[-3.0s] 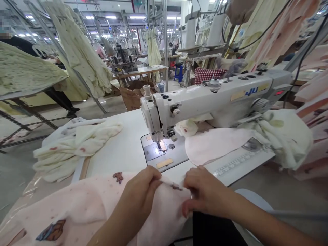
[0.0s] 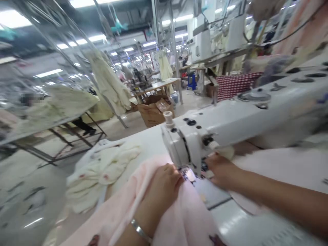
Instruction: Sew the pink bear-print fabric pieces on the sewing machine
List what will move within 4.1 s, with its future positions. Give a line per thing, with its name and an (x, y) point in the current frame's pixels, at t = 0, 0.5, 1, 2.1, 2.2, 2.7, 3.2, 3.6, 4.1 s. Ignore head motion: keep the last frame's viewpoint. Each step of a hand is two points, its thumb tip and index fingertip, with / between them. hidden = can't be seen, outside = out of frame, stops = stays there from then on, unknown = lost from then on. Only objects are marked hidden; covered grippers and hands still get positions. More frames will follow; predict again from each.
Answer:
pink bear-print fabric piece: (131, 208) (126, 209) (123, 195) (134, 201) (134, 201) (132, 192) (137, 190) (137, 191) (133, 186)
left hand: (181, 177)/(180, 182) (171, 181)/(174, 169) unknown

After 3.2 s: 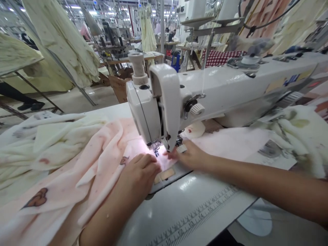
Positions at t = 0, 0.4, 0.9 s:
pink bear-print fabric piece: (92, 174) (93, 175) (88, 169)
left hand: (158, 167)/(162, 171) (159, 168)/(162, 171) (146, 158)/(150, 157)
right hand: (166, 154)/(163, 158) (168, 159)/(170, 160) (172, 146)/(171, 150)

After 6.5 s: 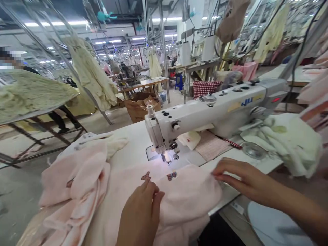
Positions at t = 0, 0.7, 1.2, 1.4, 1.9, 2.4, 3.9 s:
pink bear-print fabric piece: (143, 198) (148, 200) (147, 200) (146, 197) (145, 195) (144, 191) (137, 176)
plain pink rounded fabric piece: (190, 191) (238, 201) (179, 205) (178, 202) (182, 206) (178, 201) (157, 185)
left hand: (155, 191)/(157, 194) (170, 206)/(168, 211) (162, 163)/(164, 170) (162, 162)/(164, 168) (173, 178)/(169, 165) (171, 173)/(168, 162) (156, 157)/(154, 151)
right hand: (217, 178)/(212, 178) (236, 168)/(224, 171) (209, 238)/(201, 228) (208, 231)/(201, 221) (210, 221)/(200, 215) (205, 214)/(196, 207) (171, 174)/(165, 167)

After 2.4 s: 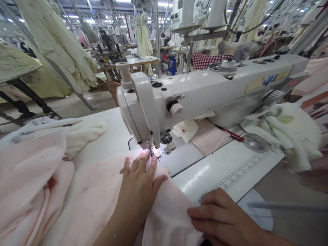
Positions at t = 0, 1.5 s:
pink bear-print fabric piece: (120, 205) (111, 183)
plain pink rounded fabric piece: (169, 215) (140, 193)
left hand: (161, 174)/(157, 159) (141, 153)/(138, 145)
right hand: (206, 234)/(195, 225) (160, 177)/(152, 168)

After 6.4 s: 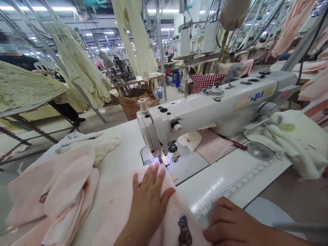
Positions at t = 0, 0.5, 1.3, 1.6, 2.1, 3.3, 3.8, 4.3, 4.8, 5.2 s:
pink bear-print fabric piece: (143, 212) (144, 202) (140, 205) (134, 190) (122, 172) outside outside (132, 213) stops
left hand: (167, 186)/(164, 169) (166, 179)/(166, 168) (193, 241)/(196, 224) (183, 215)/(180, 200) (160, 170)/(162, 169) outside unknown

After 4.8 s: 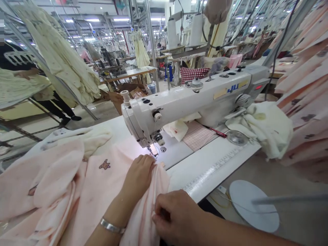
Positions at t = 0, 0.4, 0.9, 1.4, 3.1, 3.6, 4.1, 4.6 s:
pink bear-print fabric piece: (120, 195) (119, 196) (122, 195) (118, 201) (119, 176) (117, 166) (129, 187) hidden
left hand: (154, 163)/(156, 165) (151, 172)/(155, 170) (153, 166)/(153, 171) (152, 166)/(154, 168) (147, 160)/(150, 158) (138, 147)/(140, 150) unknown
right hand: (154, 221)/(158, 219) (177, 217)/(164, 222) (170, 202)/(163, 207) (174, 207)/(163, 208) (162, 177)/(159, 177) (156, 162)/(151, 159) (97, 198)/(88, 186) (170, 163)/(164, 161)

